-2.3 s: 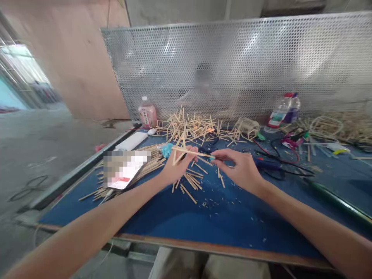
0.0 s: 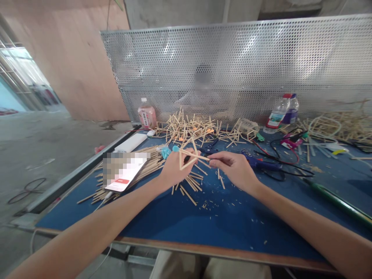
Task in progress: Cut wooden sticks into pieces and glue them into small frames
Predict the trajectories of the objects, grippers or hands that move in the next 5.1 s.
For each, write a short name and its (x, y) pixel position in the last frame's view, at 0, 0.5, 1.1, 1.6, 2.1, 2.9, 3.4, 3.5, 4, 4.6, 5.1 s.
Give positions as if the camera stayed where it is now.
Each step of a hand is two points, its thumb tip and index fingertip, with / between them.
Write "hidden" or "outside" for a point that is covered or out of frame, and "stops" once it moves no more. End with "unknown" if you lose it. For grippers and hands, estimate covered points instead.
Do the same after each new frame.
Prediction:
left hand: (198, 154)/(195, 165) (196, 146)/(193, 162) (200, 151)/(193, 164) stops
right hand: (211, 161)/(208, 158) (214, 159)/(209, 149) (214, 165)/(209, 164) (216, 161)/(214, 160) (215, 162)/(212, 156) (213, 164)/(210, 157) (214, 160)/(211, 156) (215, 159)/(211, 154) (209, 166)/(208, 167) (216, 166)/(209, 162) (214, 161)/(211, 158)

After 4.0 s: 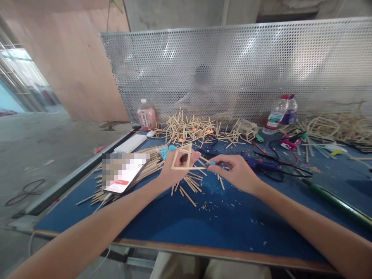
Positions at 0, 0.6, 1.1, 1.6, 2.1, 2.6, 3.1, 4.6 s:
small wooden stick frame with blue tips: (186, 159) (190, 150) (189, 155) (194, 149) (199, 151) (196, 149) (193, 150) (191, 152)
left hand: (198, 153)/(195, 162) (199, 151)/(195, 168) (200, 153)/(197, 169) (200, 150)/(196, 168) (200, 150)/(199, 164) (200, 150)/(201, 163) (198, 149)/(202, 165) (200, 154)/(200, 159)
right hand: (209, 167)/(207, 168) (215, 167)/(208, 163) (214, 162)/(211, 159) (216, 163)/(213, 160) (217, 161)/(215, 155) (216, 161)/(217, 153) (218, 158)/(217, 153) (216, 160)/(214, 154)

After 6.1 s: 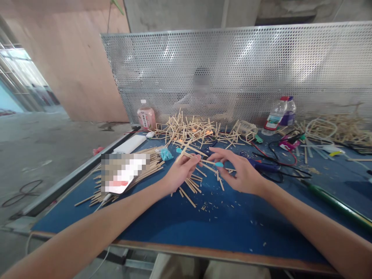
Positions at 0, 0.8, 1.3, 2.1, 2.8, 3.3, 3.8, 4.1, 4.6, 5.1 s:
small wooden stick frame with blue tips: (193, 153) (218, 179) (230, 152) (229, 149) (228, 149) (227, 153) (227, 146) (220, 146) (227, 147) (228, 154)
left hand: (201, 155)/(200, 165) (216, 183)/(213, 188) (206, 160)/(212, 163) (207, 164)/(208, 167) (208, 164)/(209, 162) (208, 166)/(207, 172) (208, 166)/(213, 159) (204, 161)/(208, 153) (202, 159)/(208, 151) (206, 164)/(208, 160)
right hand: (219, 168)/(210, 149) (209, 167)/(215, 171) (228, 144)/(228, 146) (228, 146)/(235, 146) (226, 148)/(232, 147) (225, 152)/(231, 148) (222, 147)/(224, 148) (221, 148)/(218, 149) (225, 146)/(224, 146) (225, 151)/(224, 145)

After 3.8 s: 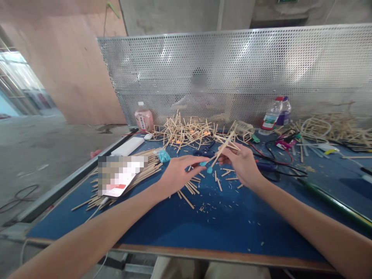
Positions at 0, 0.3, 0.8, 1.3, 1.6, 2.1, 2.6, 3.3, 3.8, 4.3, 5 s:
small wooden stick frame with blue tips: (224, 146) (217, 147) (224, 147) (225, 155) (225, 157) (225, 158) (228, 146) (225, 147) (225, 152) (226, 154) (224, 155)
left hand: (205, 167)/(210, 160) (201, 162)/(205, 154) (200, 160)/(205, 152) (204, 165)/(205, 161) (205, 167)/(204, 162) (204, 164)/(205, 161) (200, 159)/(205, 154) (203, 164)/(204, 160) stops
right hand: (219, 148)/(221, 148) (218, 149)/(215, 149) (222, 147)/(221, 146) (222, 152)/(221, 145) (222, 152)/(220, 147) (222, 153)/(220, 148) (226, 143)/(224, 143) (223, 146)/(221, 145) (222, 150)/(222, 146) (221, 153)/(222, 145) (223, 154)/(221, 148)

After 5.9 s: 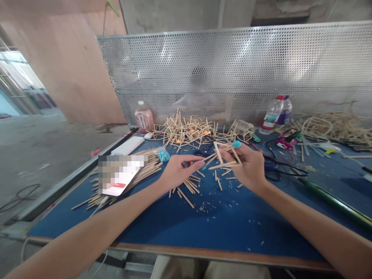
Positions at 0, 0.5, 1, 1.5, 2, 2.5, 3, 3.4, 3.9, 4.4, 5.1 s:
small wooden stick frame with blue tips: (224, 156) (229, 144) (226, 148) (226, 149) (226, 149) (226, 150) (225, 151) (225, 153) stops
left hand: (204, 163)/(204, 162) (201, 159)/(206, 155) (204, 168)/(209, 161) (205, 168)/(207, 166) (204, 165)/(208, 163) (204, 164)/(204, 163) (203, 160)/(207, 161) (205, 163)/(207, 166) (209, 170)/(210, 170) (208, 167)/(210, 172) (208, 172)/(207, 177)
right hand: (221, 153)/(219, 148) (224, 144)/(223, 142) (221, 148)/(219, 143) (220, 149)/(219, 143) (220, 149)/(220, 142) (224, 150)/(223, 145) (224, 149)/(222, 145) (221, 151)/(221, 142) (221, 152)/(219, 145) (221, 151)/(219, 147) (219, 153)/(219, 148)

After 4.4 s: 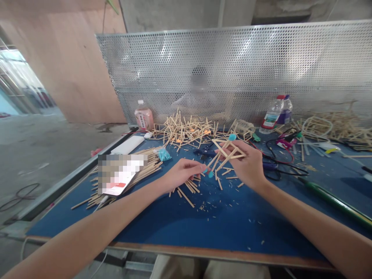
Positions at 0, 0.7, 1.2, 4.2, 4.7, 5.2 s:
small wooden stick frame with blue tips: (224, 154) (225, 155) (223, 154) (229, 141) stops
right hand: (222, 151)/(220, 146) (219, 152)/(219, 148) (217, 153)/(217, 147) (225, 143)/(224, 139) (224, 143)/(222, 140) (228, 140)/(226, 136)

